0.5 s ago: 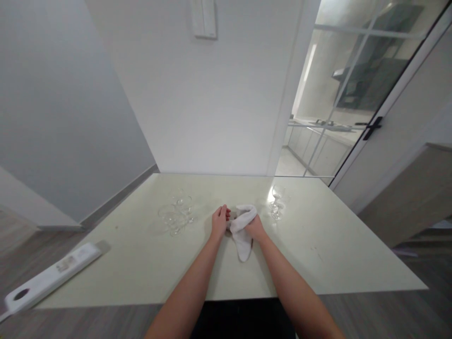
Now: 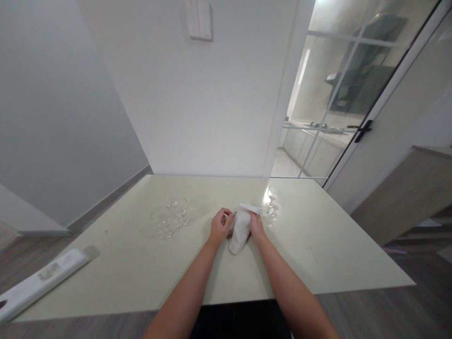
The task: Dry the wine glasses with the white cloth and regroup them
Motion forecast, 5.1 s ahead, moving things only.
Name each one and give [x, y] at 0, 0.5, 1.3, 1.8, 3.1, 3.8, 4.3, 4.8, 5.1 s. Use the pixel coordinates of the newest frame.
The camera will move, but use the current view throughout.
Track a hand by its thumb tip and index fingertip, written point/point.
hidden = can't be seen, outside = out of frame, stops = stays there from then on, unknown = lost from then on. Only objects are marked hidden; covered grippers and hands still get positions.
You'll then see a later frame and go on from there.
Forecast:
white cloth: [241, 227] [238, 230] [237, 237] [240, 239] [236, 214] [243, 220] [236, 236] [240, 228] [236, 227]
clear wine glass: [235, 218] [232, 219] [235, 224] [237, 224] [227, 214] [238, 215] [230, 217] stops
left hand: [232, 215]/[232, 216] [218, 208]/[223, 218] [219, 210]/[222, 220] [219, 211]/[222, 222] [209, 209]/[211, 217] [239, 216]/[239, 219] [231, 211]/[229, 210] [225, 209]/[225, 204] [230, 210]/[227, 203]
right hand: [250, 210]/[247, 209] [237, 223]/[240, 212] [235, 225]/[233, 226] [238, 225]/[235, 225] [252, 209]/[249, 207] [244, 215]/[242, 209] [234, 225]/[234, 224] [243, 215]/[236, 213] [232, 225]/[233, 222]

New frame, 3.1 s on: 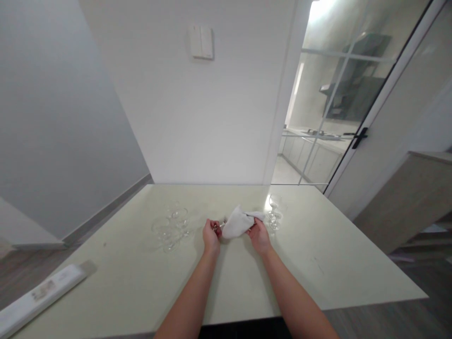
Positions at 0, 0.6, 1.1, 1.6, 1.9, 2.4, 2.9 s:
white cloth: [238, 223] [245, 230] [239, 247] [243, 239] [238, 237] [236, 239] [241, 246]
clear wine glass: [229, 224] [240, 224] [232, 227] stops
left hand: [210, 219]/[213, 227] [241, 226]/[241, 228] [233, 221]/[230, 219] [227, 219]/[226, 214] [232, 220]/[228, 213] [227, 217]/[226, 213] [232, 222]/[230, 214]
right hand: [254, 218]/[251, 216] [246, 224]/[244, 218] [236, 236]/[236, 234] [245, 224]/[238, 222] [234, 236]/[235, 232] [234, 237]/[236, 226] [236, 234]/[234, 232]

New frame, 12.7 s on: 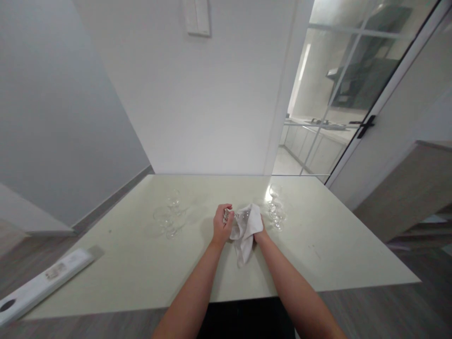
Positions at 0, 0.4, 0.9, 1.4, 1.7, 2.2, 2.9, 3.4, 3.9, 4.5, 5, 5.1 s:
white cloth: [247, 230] [243, 233] [243, 234] [241, 238] stops
left hand: [233, 212]/[231, 207] [225, 206]/[226, 206] [223, 206]/[227, 214] stops
right hand: [249, 211]/[246, 215] [243, 213]/[246, 206] [243, 215]/[245, 208] [237, 226]/[233, 221] [237, 220]/[234, 222] stops

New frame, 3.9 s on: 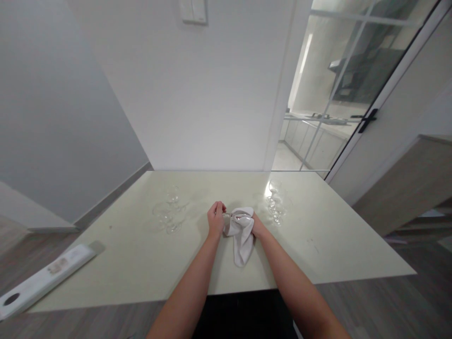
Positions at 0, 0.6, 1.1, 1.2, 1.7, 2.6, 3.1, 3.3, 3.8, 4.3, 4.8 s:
white cloth: [242, 235] [242, 235] [242, 235] [242, 235] [242, 236] [241, 235] [241, 223] [241, 223] [243, 224] [241, 237] [241, 235]
clear wine glass: [237, 217] [237, 216] [237, 216] [237, 216] [237, 216] [236, 216] [234, 205] [231, 202] [238, 206] [235, 212] [234, 210]
left hand: [221, 203]/[225, 211] [221, 203]/[225, 211] [222, 203]/[225, 211] [222, 203]/[225, 211] [221, 203]/[225, 211] [222, 203]/[225, 211] [213, 202]/[218, 210] [218, 202]/[221, 209] [233, 207]/[231, 207] [236, 207]/[236, 200] [237, 208]/[235, 200]
right hand: [237, 218]/[234, 216] [237, 218]/[234, 216] [237, 218]/[233, 217] [237, 217]/[234, 216] [237, 217]/[234, 216] [238, 217]/[236, 215] [251, 202]/[242, 203] [247, 206]/[245, 202] [239, 212]/[240, 209] [234, 222]/[234, 218] [233, 221]/[233, 215]

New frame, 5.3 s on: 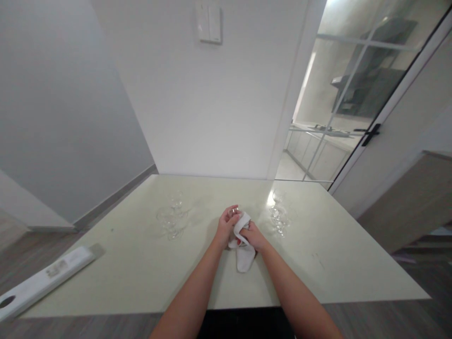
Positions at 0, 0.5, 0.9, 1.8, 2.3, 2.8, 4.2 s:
white cloth: [244, 245] [244, 245] [243, 240] [246, 244] [248, 235] [245, 244] [243, 230]
clear wine glass: [236, 217] [237, 216] [229, 211] [231, 210] [241, 212] [255, 191] [266, 200]
left hand: [239, 215]/[237, 207] [238, 213]/[238, 207] [224, 207]/[219, 198] [237, 214]/[221, 199] [244, 220]/[239, 204] [262, 195]/[250, 187] [233, 233]/[230, 217]
right hand: [236, 231]/[236, 229] [239, 224]/[236, 223] [250, 213]/[237, 220] [246, 217]/[244, 220] [253, 214]/[246, 214] [247, 217]/[247, 214] [255, 210]/[246, 211]

